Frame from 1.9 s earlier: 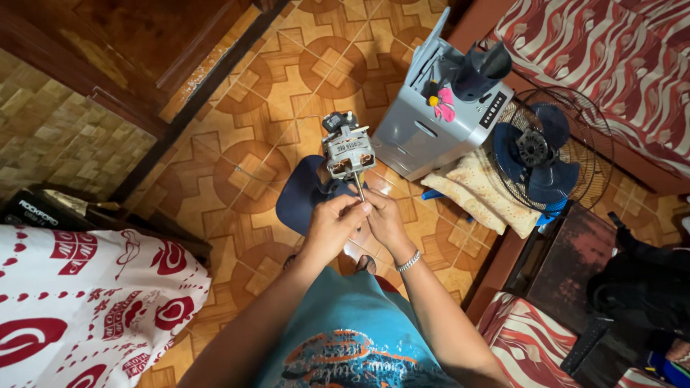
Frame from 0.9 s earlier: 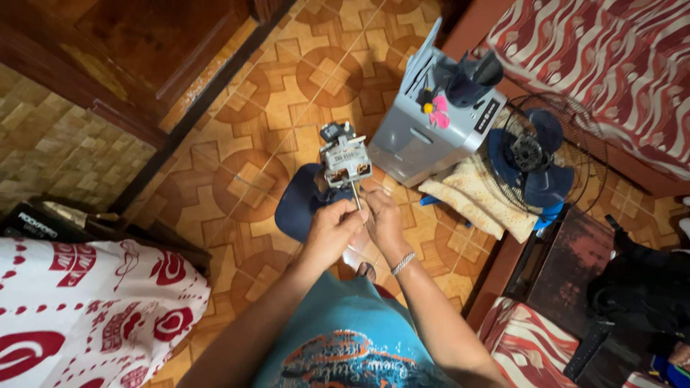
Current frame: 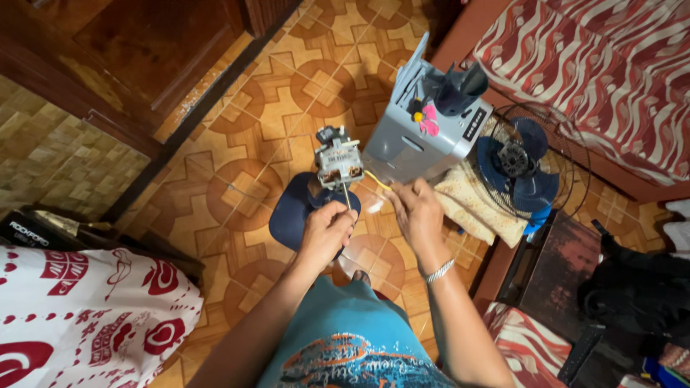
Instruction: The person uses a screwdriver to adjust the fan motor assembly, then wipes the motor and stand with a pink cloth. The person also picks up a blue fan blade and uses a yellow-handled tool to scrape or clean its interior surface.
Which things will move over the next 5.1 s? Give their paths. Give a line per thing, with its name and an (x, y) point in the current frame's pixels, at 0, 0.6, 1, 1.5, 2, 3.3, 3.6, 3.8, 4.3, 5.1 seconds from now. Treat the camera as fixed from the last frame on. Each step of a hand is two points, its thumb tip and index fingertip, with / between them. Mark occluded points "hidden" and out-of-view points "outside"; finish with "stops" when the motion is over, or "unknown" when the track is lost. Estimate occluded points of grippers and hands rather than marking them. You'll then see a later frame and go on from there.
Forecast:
exposed metal fan motor with shaft: (339, 162) (338, 159) (339, 163) (340, 162) (340, 159) (340, 157) (340, 157) (333, 159) (334, 157) (316, 155)
yellow toothbrush-like cleaning tool: (383, 185) (369, 188) (358, 210) (355, 199) (349, 218) (353, 212) (383, 181) (376, 169) (367, 179) (348, 191)
left hand: (355, 212)/(353, 223) (354, 212)/(352, 222) (354, 213)/(354, 221) (354, 211)/(354, 227) (345, 247)/(343, 227) (350, 228)/(356, 230) (350, 220)/(354, 218) (355, 216)/(357, 208) (349, 214)/(353, 208) (332, 217)/(316, 190)
right hand: (387, 191)/(391, 183) (378, 202)/(379, 196) (363, 222)/(360, 214) (356, 207)/(353, 204) (343, 226)/(338, 223) (351, 218)/(343, 220) (384, 190)/(373, 187) (380, 181)/(371, 171) (371, 189)/(366, 184) (350, 203)/(348, 194)

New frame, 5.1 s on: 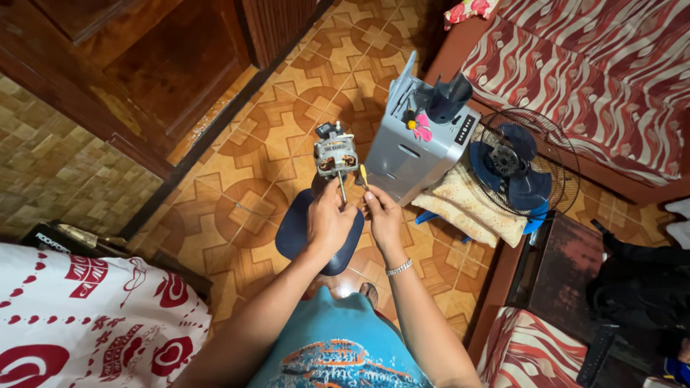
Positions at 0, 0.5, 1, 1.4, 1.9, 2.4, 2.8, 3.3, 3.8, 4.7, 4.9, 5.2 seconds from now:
yellow toothbrush-like cleaning tool: (365, 184) (366, 188) (350, 195) (340, 177) (345, 172) (363, 165) (364, 174) (374, 161) (367, 168) (363, 157) (356, 160) (364, 174)
left hand: (356, 200)/(340, 177) (315, 196)/(322, 183) (285, 162)/(306, 151) (292, 166)/(308, 151) (292, 165)/(309, 149) (291, 162)/(310, 149) (291, 165)/(310, 151) (291, 166)/(310, 151) (288, 167)/(307, 153) stops
right hand: (368, 195)/(365, 188) (367, 201)/(364, 194) (352, 205)/(352, 199) (338, 186)/(336, 183) (343, 181)/(345, 179) (361, 176)/(359, 173) (360, 182)/(358, 177) (373, 173)/(370, 168) (368, 181)/(364, 177) (366, 165)/(369, 164) (363, 173)/(361, 161) (372, 185)/(367, 175)

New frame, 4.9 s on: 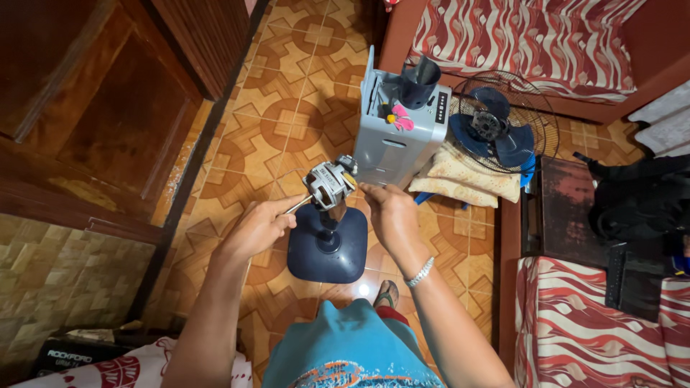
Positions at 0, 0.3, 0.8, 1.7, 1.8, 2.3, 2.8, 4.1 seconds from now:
yellow toothbrush-like cleaning tool: (357, 185) (371, 199) (364, 194) (355, 181) (355, 186) (355, 179) (370, 196) (366, 200)
right hand: (368, 197)/(362, 185) (383, 208)/(374, 198) (379, 212)/(372, 199) (367, 197)/(357, 183) (369, 199)/(355, 183) (366, 194)/(355, 178) (385, 212)/(376, 198) (371, 210)/(368, 197)

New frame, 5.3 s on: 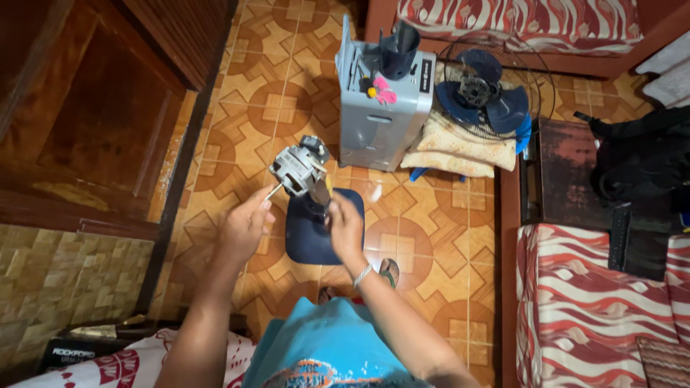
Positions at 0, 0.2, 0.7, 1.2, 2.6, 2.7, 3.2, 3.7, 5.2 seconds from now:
yellow toothbrush-like cleaning tool: (328, 199) (325, 182) (325, 179) (330, 178) (323, 197) (313, 214) (316, 210) (307, 217) (318, 222)
right hand: (332, 205)/(329, 194) (332, 186)/(328, 181) (327, 181)/(327, 177) (334, 180)/(332, 175) (323, 185)/(316, 184) (308, 195)/(302, 200) (321, 186)/(310, 187) (311, 201)/(305, 205) (320, 211)/(315, 211)

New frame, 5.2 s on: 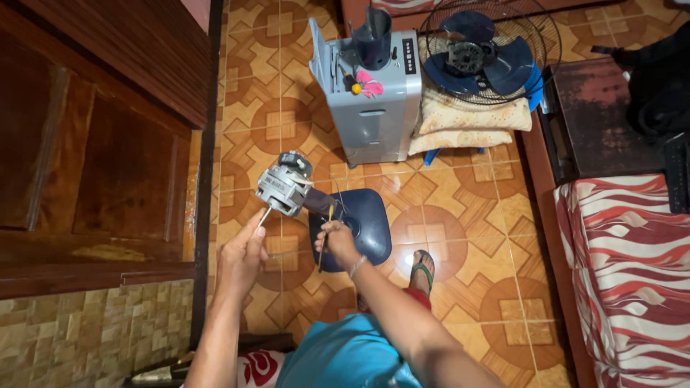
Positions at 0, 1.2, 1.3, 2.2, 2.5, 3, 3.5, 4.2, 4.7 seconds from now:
exposed metal fan motor with shaft: (285, 186) (285, 184) (282, 182) (290, 188) (288, 180) (303, 186) (312, 184) (298, 197) (295, 197)
yellow toothbrush-like cleaning tool: (326, 236) (310, 252) (310, 245) (315, 247) (312, 233) (322, 242) (293, 239) (299, 243) (314, 247)
left hand: (261, 231)/(264, 212) (261, 225)/(261, 206) (263, 227)/(264, 208) (265, 225)/(267, 208) (265, 227)/(267, 209) (318, 271)/(323, 259) (287, 252)/(288, 244) (292, 266)/(293, 260) (315, 258)/(323, 254)
right hand: (325, 225)/(320, 226) (309, 238)/(300, 241) (307, 243)/(300, 246) (312, 234)/(308, 242) (310, 227)/(307, 232) (322, 247)/(315, 245) (328, 215)/(339, 184) (305, 229)/(315, 183) (305, 228)/(312, 184)

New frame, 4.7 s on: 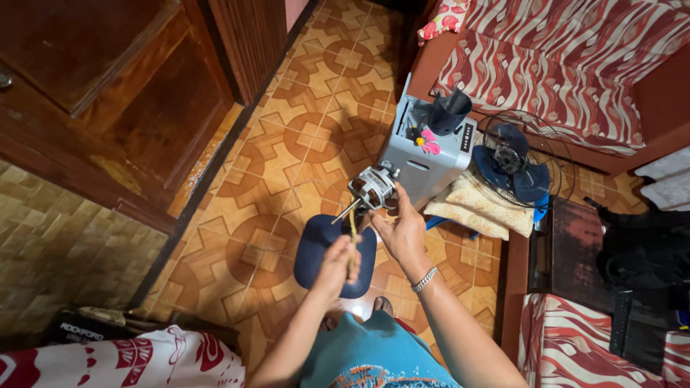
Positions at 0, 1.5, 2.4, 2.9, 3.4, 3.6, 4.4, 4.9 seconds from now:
yellow toothbrush-like cleaning tool: (353, 237) (316, 219) (326, 202) (342, 258) (394, 245) (416, 233) (492, 195) (464, 161)
pink cloth: (430, 142) (430, 142) (430, 142) (430, 142) (430, 142) (430, 142) (433, 132) (453, 136)
left hand: (349, 246)/(356, 246) (308, 228)/(309, 226) (318, 217)/(321, 212) (335, 261)/(344, 264) (385, 248)/(390, 258) (407, 239)/(414, 243) (453, 151)/(440, 141) (450, 153)/(443, 140)
right hand: (373, 214)/(397, 182) (365, 212)/(391, 183) (369, 213)/(393, 185) (375, 225)/(404, 198) (398, 244)/(392, 245) (416, 238)/(407, 240) (493, 196)/(487, 195) (468, 167)/(468, 166)

